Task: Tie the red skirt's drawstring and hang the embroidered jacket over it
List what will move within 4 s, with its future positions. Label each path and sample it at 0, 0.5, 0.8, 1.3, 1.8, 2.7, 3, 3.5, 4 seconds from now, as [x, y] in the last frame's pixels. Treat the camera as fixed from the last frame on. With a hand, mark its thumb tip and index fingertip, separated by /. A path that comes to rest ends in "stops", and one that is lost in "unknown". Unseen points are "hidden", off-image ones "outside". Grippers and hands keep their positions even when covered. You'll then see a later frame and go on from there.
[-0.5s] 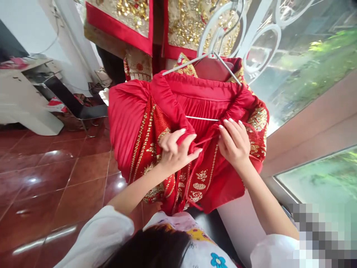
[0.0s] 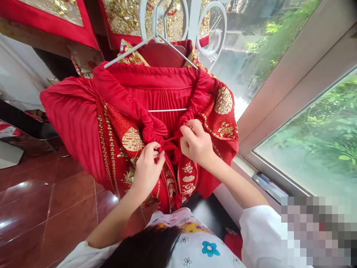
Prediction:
red skirt with gold embroidery: [153, 138] [154, 138] [155, 138] [154, 137] [155, 136] [150, 135] [151, 134] [170, 135] [169, 131]
red drawstring cord: [169, 145] [172, 153] [173, 152] [172, 151] [167, 148] hidden hidden [177, 145] [165, 174]
left hand: [162, 152]/[161, 146] [175, 161]/[174, 158] [177, 155]/[178, 154] [182, 156]/[179, 159] [176, 150]/[176, 155] [165, 157]/[167, 162] [167, 158]/[167, 162] [179, 153]/[179, 163] [168, 156]/[174, 166]
right hand: [183, 134]/[180, 134] [176, 150]/[177, 152] [175, 148]/[177, 153] [178, 151]/[174, 155] [175, 154]/[172, 156] [166, 160]/[165, 166] [165, 158]/[165, 164] [180, 145]/[181, 150] [178, 180]/[179, 184]

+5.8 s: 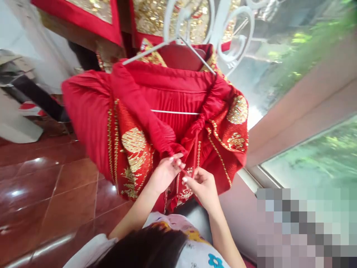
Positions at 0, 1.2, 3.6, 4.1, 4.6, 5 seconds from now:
red skirt with gold embroidery: [162, 138] [164, 131] hidden [153, 138] [166, 142] [161, 144]
red drawstring cord: [184, 165] [189, 165] hidden [144, 172] [178, 104] [171, 108]
left hand: [175, 160]/[179, 157] [182, 175]/[186, 175] unknown
right hand: [184, 176]/[191, 180] [193, 169]/[198, 183] unknown

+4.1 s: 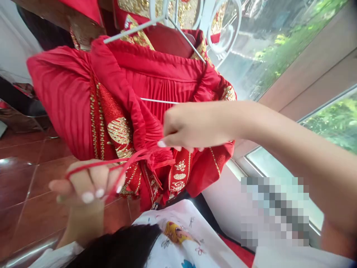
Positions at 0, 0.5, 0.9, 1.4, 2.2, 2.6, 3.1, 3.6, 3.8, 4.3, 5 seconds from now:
red skirt with gold embroidery: [142, 123] [156, 130] [152, 129] [158, 128] [158, 127] [157, 128] [171, 138] [169, 142] [165, 141] [166, 134] [160, 127]
red drawstring cord: [134, 158] [168, 89] [161, 91] [169, 102] [180, 104] [183, 107] [178, 106] [174, 90] [179, 91] [187, 80] [177, 80]
right hand: [160, 135]/[183, 149] [265, 107]/[264, 116] [253, 80]/[245, 48] [209, 91]/[243, 58] [200, 108]/[201, 119] [195, 112]/[206, 123] [191, 110]/[192, 112] [209, 93]/[211, 99] [211, 84]/[211, 98] [196, 77]/[188, 87] [183, 76]/[172, 71]

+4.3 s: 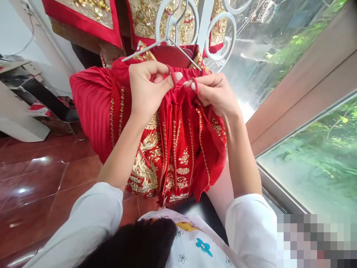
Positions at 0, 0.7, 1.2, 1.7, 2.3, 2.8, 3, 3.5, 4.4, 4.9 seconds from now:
red drawstring cord: [181, 84] [174, 85] [174, 85] [178, 89] [176, 90] [184, 91] [184, 93] [184, 92] [183, 90] [178, 96]
left hand: [185, 73]/[172, 76] [187, 90]/[175, 89] [181, 86]/[174, 88] [172, 80]/[166, 83] [159, 74]/[158, 75] [180, 91]/[178, 91] [182, 93]/[180, 95] [182, 93]/[176, 97] [166, 71]/[168, 79] [156, 90]/[154, 95]
right hand: [188, 81]/[184, 90] [181, 81]/[172, 78] [177, 79]/[174, 87] [193, 78]/[190, 88] [199, 80]/[199, 76] [200, 80]/[195, 80] [201, 84]/[201, 85] [208, 85]/[207, 85] [205, 64]/[188, 64] [206, 72]/[201, 80]

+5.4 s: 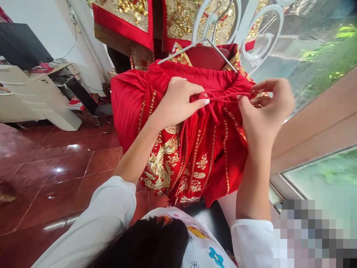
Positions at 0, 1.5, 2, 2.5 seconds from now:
red skirt with gold embroidery: [187, 134] [188, 125] [198, 127] [200, 130]
red drawstring cord: [215, 99] [205, 101] stops
left hand: [210, 102]/[202, 104] [179, 160]/[181, 154] [179, 164]/[174, 158] [192, 158]/[184, 146]
right hand: [246, 96]/[251, 93] [202, 162]/[203, 153] [194, 160]/[203, 156] [196, 156]/[212, 147]

